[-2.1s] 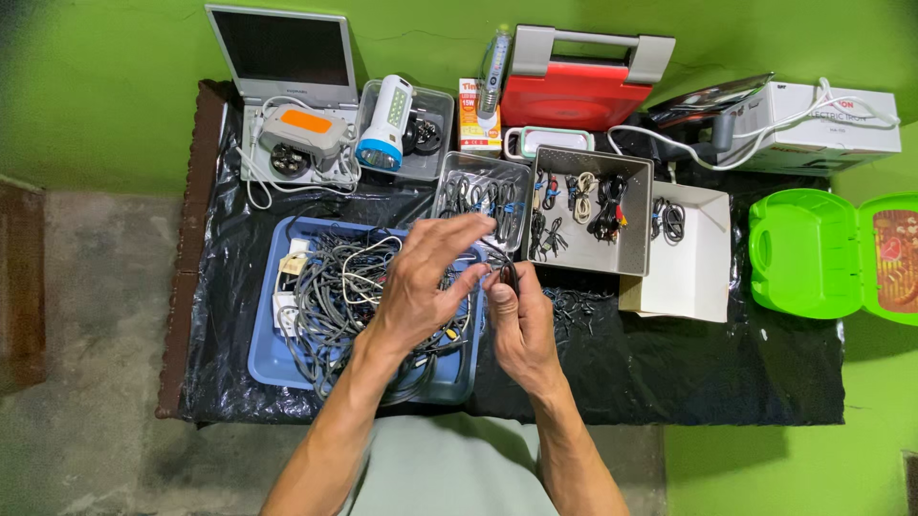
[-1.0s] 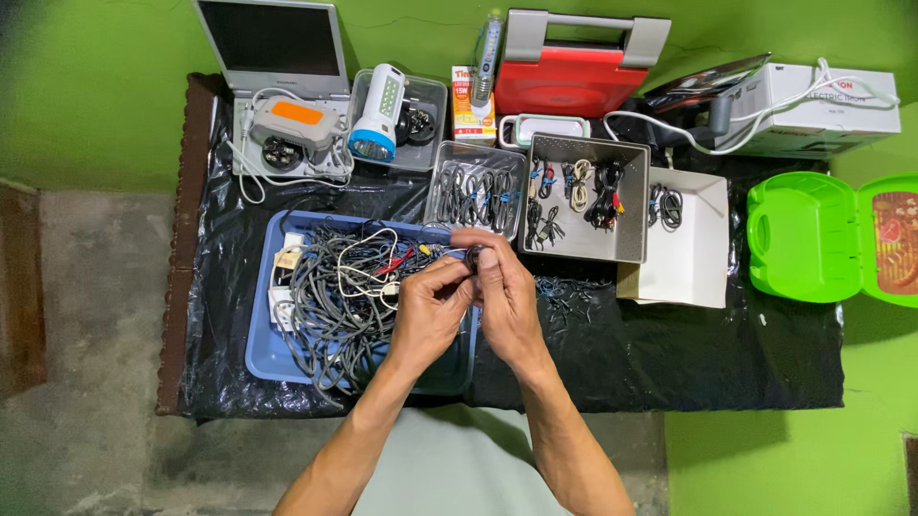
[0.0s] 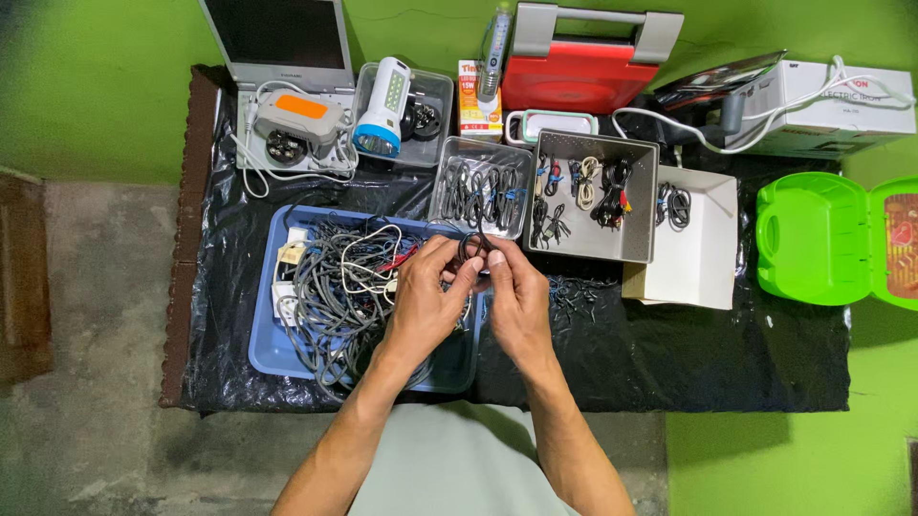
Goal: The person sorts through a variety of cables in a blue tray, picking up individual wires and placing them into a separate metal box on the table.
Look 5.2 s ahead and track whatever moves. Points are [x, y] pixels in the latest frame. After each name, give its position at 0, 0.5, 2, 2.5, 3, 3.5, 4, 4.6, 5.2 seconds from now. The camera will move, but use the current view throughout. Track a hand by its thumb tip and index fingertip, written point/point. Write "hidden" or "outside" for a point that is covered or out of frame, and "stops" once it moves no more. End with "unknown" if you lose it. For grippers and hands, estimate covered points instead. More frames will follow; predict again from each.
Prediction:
thin black cable: [476, 251] [473, 253] [495, 238] [472, 249] [455, 250] [458, 258] [465, 271] [500, 269] [530, 274]
left hand: [477, 259]/[474, 255] [479, 268]/[463, 249] [477, 241]/[497, 222] [470, 262]/[484, 233] [454, 254]/[455, 232] [465, 277]/[463, 221] [462, 270]/[461, 256] [496, 278]/[493, 258] [527, 274]/[526, 262]
right hand: [495, 252]/[478, 238] [465, 263]/[470, 247] [493, 243]/[473, 245] [475, 258]/[471, 290] [479, 257]/[464, 261] [484, 254]/[479, 261] [488, 265]/[483, 257] [508, 281]/[530, 240] [544, 274]/[543, 256]

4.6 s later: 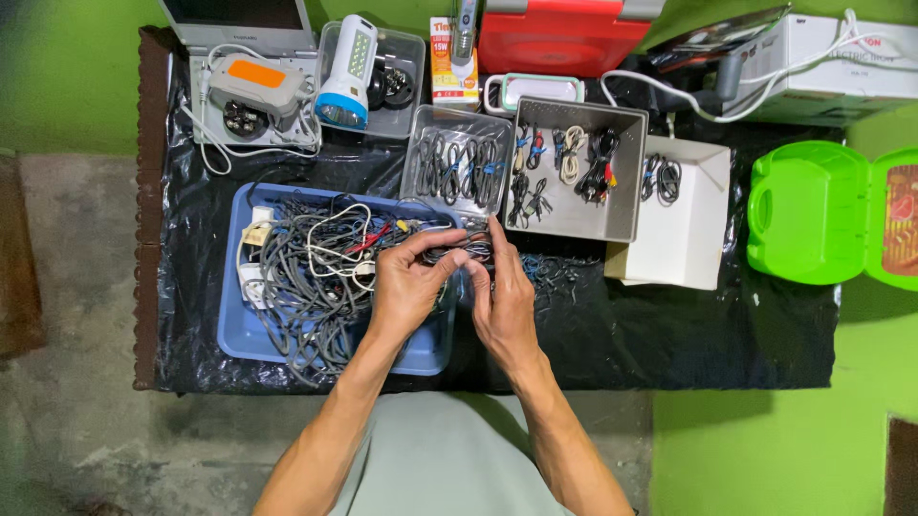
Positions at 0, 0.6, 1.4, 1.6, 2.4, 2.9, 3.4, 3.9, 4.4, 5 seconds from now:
thin black cable: [466, 248] [498, 253] [505, 254] [512, 254] [507, 232] [481, 226] [480, 226] [498, 217] [511, 224] [503, 200]
small twist tie: hidden hidden hidden hidden hidden hidden [506, 240] [530, 223] stops
left hand: [462, 256]/[461, 235] [496, 252]/[496, 239] [507, 259]/[502, 249] [512, 260]/[507, 248] [507, 239]/[503, 225] [482, 230]/[477, 219] [481, 232]/[476, 223] [491, 226]/[486, 216] [506, 230]/[501, 221] [500, 206]/[493, 195]
right hand: [474, 261]/[495, 216] [511, 253]/[509, 234] [525, 256]/[514, 243] [529, 248]/[517, 241] [523, 228]/[512, 217] [507, 249]/[508, 246] [501, 239]/[509, 241] [532, 231]/[532, 235] [537, 228]/[528, 234] [532, 236]/[518, 243]

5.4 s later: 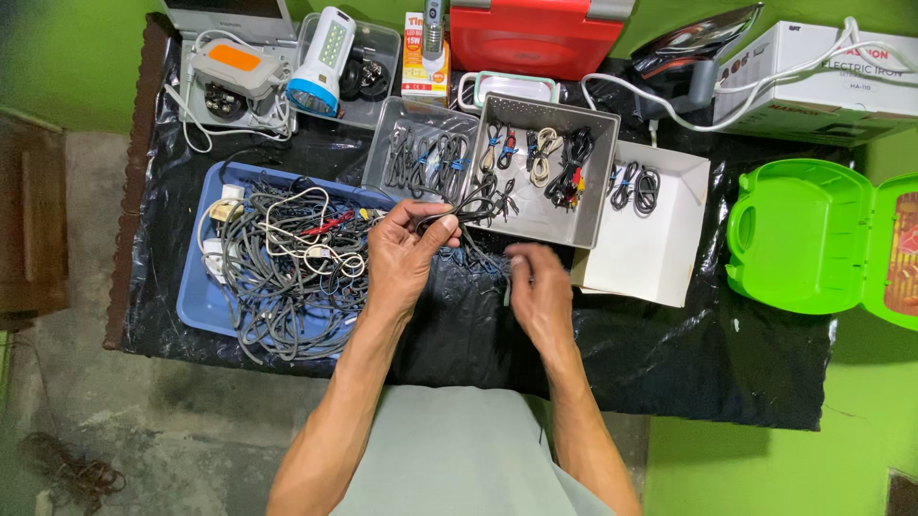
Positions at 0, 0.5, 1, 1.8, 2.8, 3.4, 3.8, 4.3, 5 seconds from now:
thin black cable: [458, 214] [462, 225] [475, 281] [445, 217] [441, 216] [460, 242] [467, 255] [470, 255] [461, 220]
small twist tie: [508, 287] [467, 248] [482, 277] [451, 239] [448, 234] [470, 234] [467, 255] [473, 252] [465, 228]
left hand: [452, 221]/[449, 211] [461, 233]/[453, 222] [470, 300]/[464, 290] [445, 223]/[435, 215] [436, 223]/[436, 205] [460, 244]/[462, 231] [468, 264]/[468, 239] [472, 268]/[469, 249] [458, 226]/[449, 215]
right hand: [520, 256]/[513, 250] [470, 260]/[475, 261] [488, 263]/[493, 265] [460, 252]/[461, 248] [458, 254]/[461, 246] [476, 243]/[479, 235] [483, 234]/[483, 229] [489, 233]/[486, 236] [478, 231]/[472, 233]

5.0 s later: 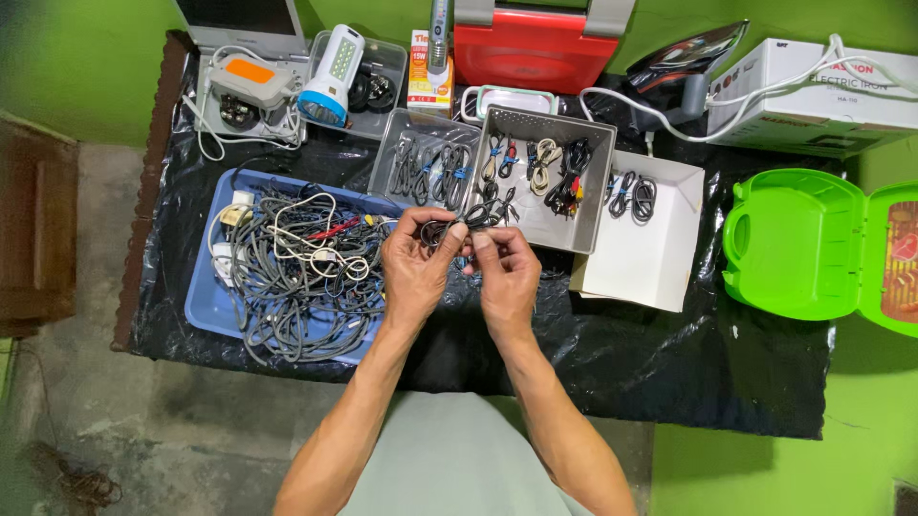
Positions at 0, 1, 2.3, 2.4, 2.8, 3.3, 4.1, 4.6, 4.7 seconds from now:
thin black cable: [463, 225] [468, 232] [456, 242] [456, 244] [454, 245] [451, 247] [455, 252] [453, 260] [455, 261]
small twist tie: [468, 232] [468, 239] [456, 243] [456, 245] [451, 249] stops
left hand: [461, 230]/[452, 220] [462, 235]/[455, 230] [450, 242]/[444, 238] [450, 244]/[446, 238] [444, 253]/[445, 243] [445, 249]/[439, 243] [449, 257]/[440, 247] stops
right hand: [479, 236]/[474, 239] [472, 246]/[481, 239] [461, 253]/[466, 243] [461, 254]/[465, 246] [454, 265]/[455, 252] [453, 259]/[456, 250] [460, 253]/[466, 248] [457, 256]/[462, 249] [460, 253]/[468, 243]

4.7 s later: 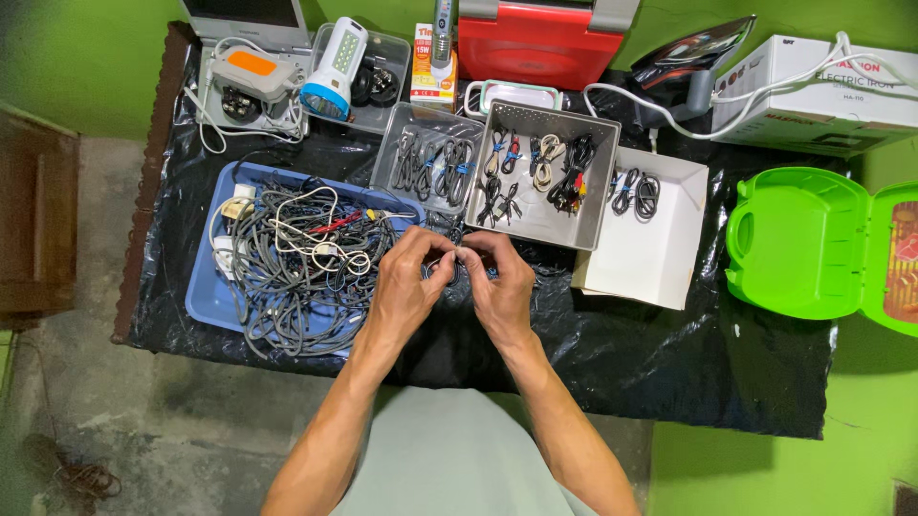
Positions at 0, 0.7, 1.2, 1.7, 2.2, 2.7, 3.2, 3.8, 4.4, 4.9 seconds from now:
thin black cable: [458, 257] [465, 251] [465, 250] [473, 239] [475, 229] [471, 230] [472, 234] [475, 232] [470, 234] [534, 245]
small twist tie: [456, 249] [464, 244] [466, 248] [471, 247] [475, 232] [472, 224] [471, 230] hidden hidden hidden
left hand: [451, 255]/[447, 245] [460, 248]/[454, 239] [460, 255]/[458, 241] [467, 258]/[459, 241] [461, 236]/[458, 233] [459, 231]/[453, 229] [458, 234]/[455, 228] [407, 265]/[404, 261] [411, 279]/[409, 273] [429, 278]/[433, 272]
right hand: [462, 248]/[471, 239] [470, 243]/[473, 236] [472, 247]/[475, 242] [477, 244]/[472, 247] [485, 233]/[494, 229] [483, 236]/[473, 235] [477, 244]/[474, 242] [481, 237]/[483, 236] [480, 244]/[481, 239] [529, 262]/[536, 256]

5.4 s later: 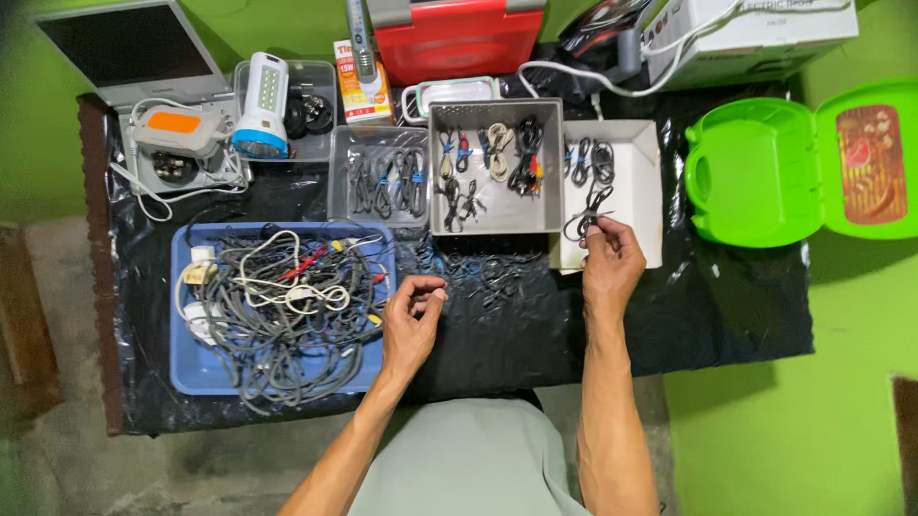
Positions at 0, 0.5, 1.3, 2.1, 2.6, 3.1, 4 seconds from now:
thin black cable: [590, 215] [629, 176] [619, 159] [634, 182] stops
white cable: [285, 280] [285, 280] [285, 280] [285, 280] [285, 280] [268, 286] [302, 270]
left hand: [439, 291]/[441, 285] [526, 285]/[525, 278] [555, 269]/[554, 261] [522, 271]/[519, 262] [393, 285]/[392, 278] [215, 263]/[212, 258] [256, 265]/[253, 263]
right hand: [591, 227]/[595, 222] [622, 202]/[619, 189] [582, 195]/[601, 176] [577, 217]/[574, 201] [462, 281]/[459, 268] [284, 276]/[299, 268] [326, 242]/[333, 246]

